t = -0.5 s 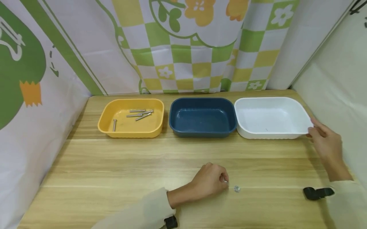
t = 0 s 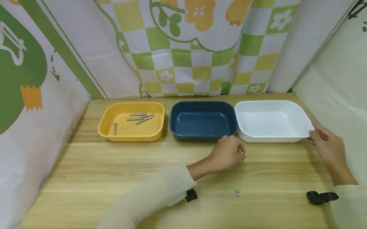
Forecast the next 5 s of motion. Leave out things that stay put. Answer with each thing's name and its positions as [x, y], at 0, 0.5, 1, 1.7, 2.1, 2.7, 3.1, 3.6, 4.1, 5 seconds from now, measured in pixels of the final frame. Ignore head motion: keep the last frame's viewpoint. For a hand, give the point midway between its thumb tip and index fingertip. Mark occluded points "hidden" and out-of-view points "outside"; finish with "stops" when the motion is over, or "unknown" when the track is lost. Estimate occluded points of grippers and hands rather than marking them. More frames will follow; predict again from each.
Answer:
left hand: [244, 153] [257, 136] [258, 131] [262, 131] [263, 141] [252, 160] [238, 175] [231, 182] [235, 188] [239, 190]

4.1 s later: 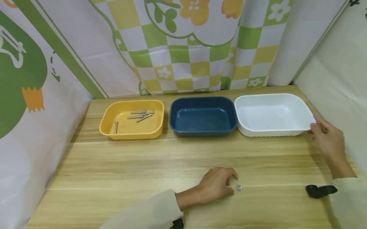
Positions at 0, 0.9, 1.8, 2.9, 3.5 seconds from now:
small silver nut: [239, 187] [239, 187] [242, 179] hidden [254, 128]
left hand: [236, 183] [239, 184] [243, 179] [256, 124] [256, 122]

